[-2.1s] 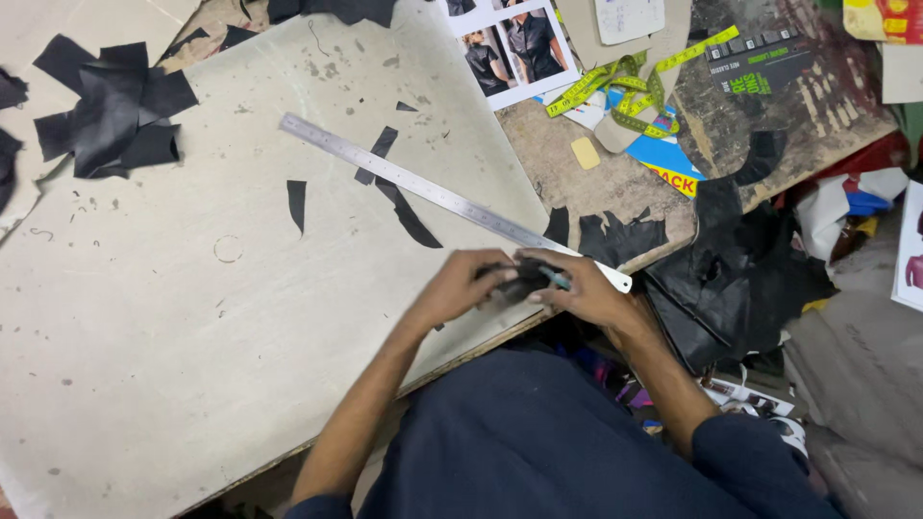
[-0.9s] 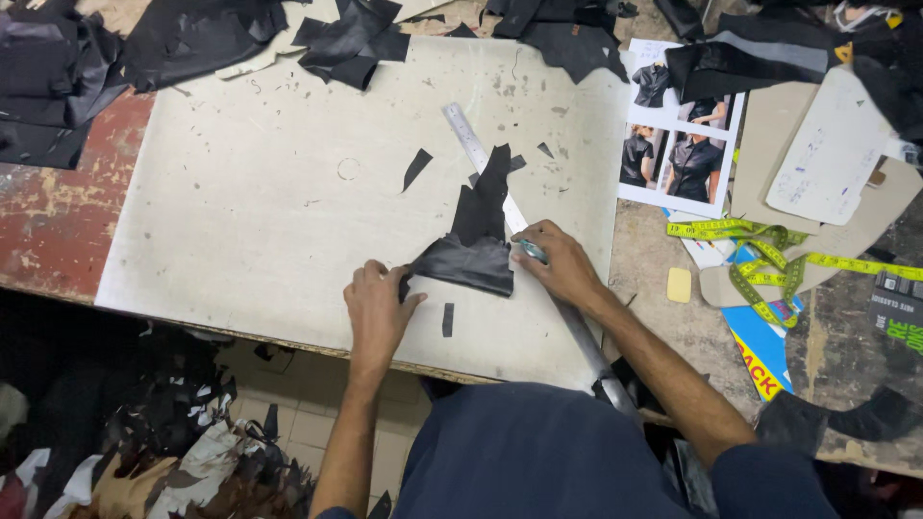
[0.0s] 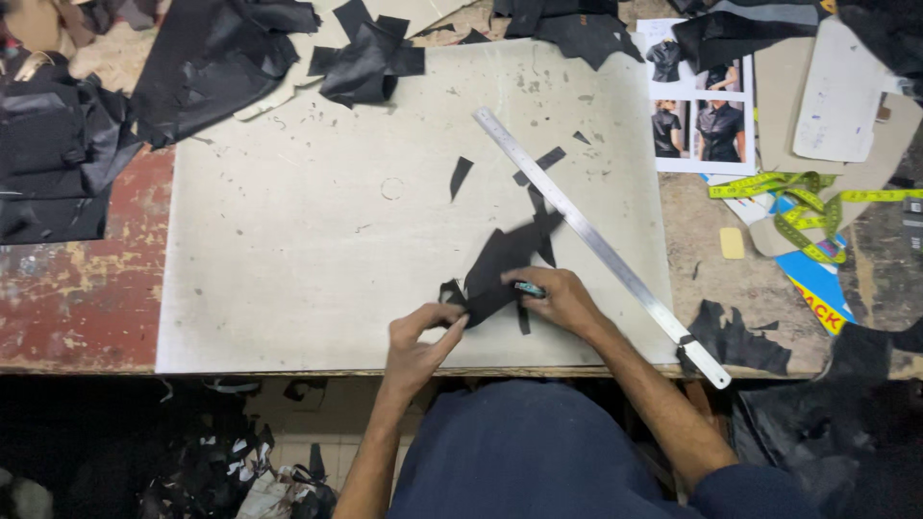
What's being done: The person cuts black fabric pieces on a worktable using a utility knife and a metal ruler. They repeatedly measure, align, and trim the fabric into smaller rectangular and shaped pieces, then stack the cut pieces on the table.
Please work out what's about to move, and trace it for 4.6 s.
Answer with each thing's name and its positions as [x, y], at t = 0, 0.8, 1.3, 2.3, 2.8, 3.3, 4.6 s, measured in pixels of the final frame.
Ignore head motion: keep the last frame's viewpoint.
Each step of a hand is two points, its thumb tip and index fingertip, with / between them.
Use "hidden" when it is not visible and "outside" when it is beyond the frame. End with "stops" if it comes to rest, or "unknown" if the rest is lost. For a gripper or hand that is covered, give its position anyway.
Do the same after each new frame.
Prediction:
long metal ruler: [601, 248] [601, 248] [601, 248] [545, 286] [475, 331] stops
teal utility knife: [529, 288] [463, 297] [508, 323] [629, 389] [547, 435] [538, 424] [548, 405]
irregular black leather piece: [498, 268] [380, 236] [394, 244] [371, 246] stops
left hand: [460, 319]/[456, 310] [348, 192]/[362, 182] [431, 237]/[397, 189] [347, 260]/[352, 243] unknown
right hand: [516, 309]/[504, 270] [445, 301]/[454, 299] [494, 333]/[512, 325] [597, 381]/[598, 382] [524, 432]/[527, 432] [516, 426]/[519, 431] [531, 406]/[536, 409]

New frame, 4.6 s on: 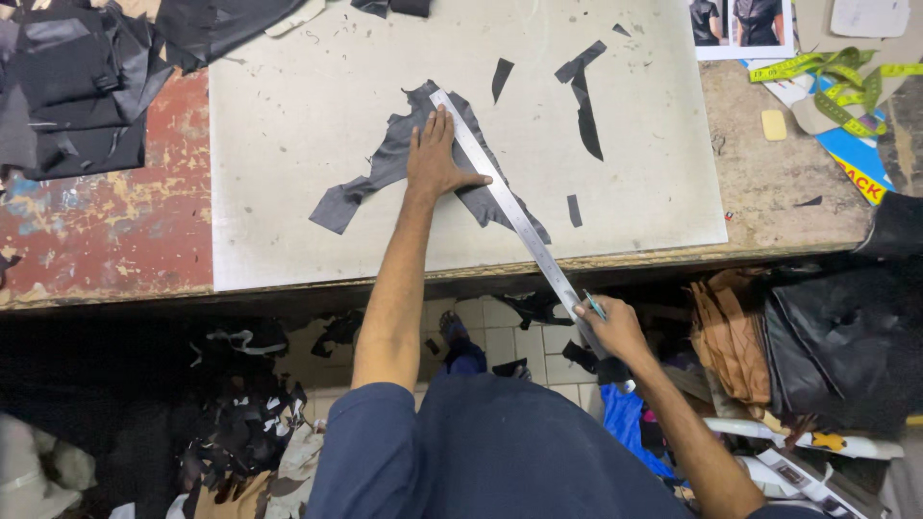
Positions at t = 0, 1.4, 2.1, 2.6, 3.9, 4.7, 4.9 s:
long metal ruler: [525, 234] [528, 235] [538, 247] [522, 250] [524, 252] [518, 241] [514, 242]
left hand: [495, 186]/[446, 105] [498, 195]/[448, 114] [500, 192]/[462, 108] [491, 191]/[457, 118] [477, 160]/[474, 94] [468, 165]/[470, 89] [460, 162]/[472, 78]
right hand: [578, 309]/[582, 313] [522, 214]/[514, 196] [579, 315]/[594, 283] [562, 310]/[564, 298] [420, 121]/[419, 107] [408, 103]/[398, 85] [451, 162]/[449, 142]

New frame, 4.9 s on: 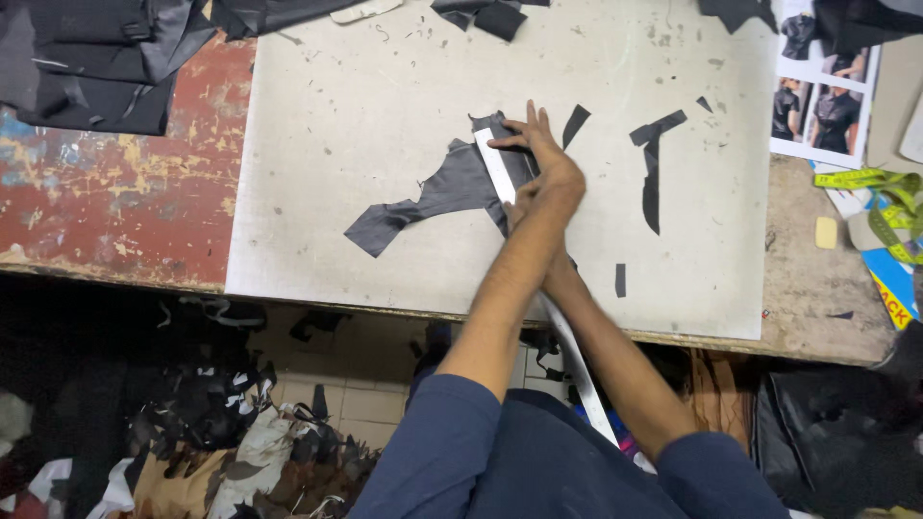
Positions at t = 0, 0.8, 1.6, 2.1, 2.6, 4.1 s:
long metal ruler: [548, 293] [549, 289] [533, 258] [584, 270] [620, 267] [724, 247]
teal utility knife: hidden [567, 152] [632, 106] [594, 257] [654, 228] [741, 331]
irregular black leather piece: [459, 185] [459, 185] [459, 185] [459, 185] [448, 189] [508, 157]
left hand: [510, 199]/[541, 115] [527, 239]/[513, 172] [521, 238]/[498, 168] [569, 210]/[550, 135] [499, 163]/[487, 143] [499, 139]/[495, 132]
right hand: [511, 207]/[512, 185] [566, 156]/[568, 142] [592, 116]/[576, 108] [564, 265]/[553, 261] [616, 254]/[599, 244] [725, 322]/[734, 314]

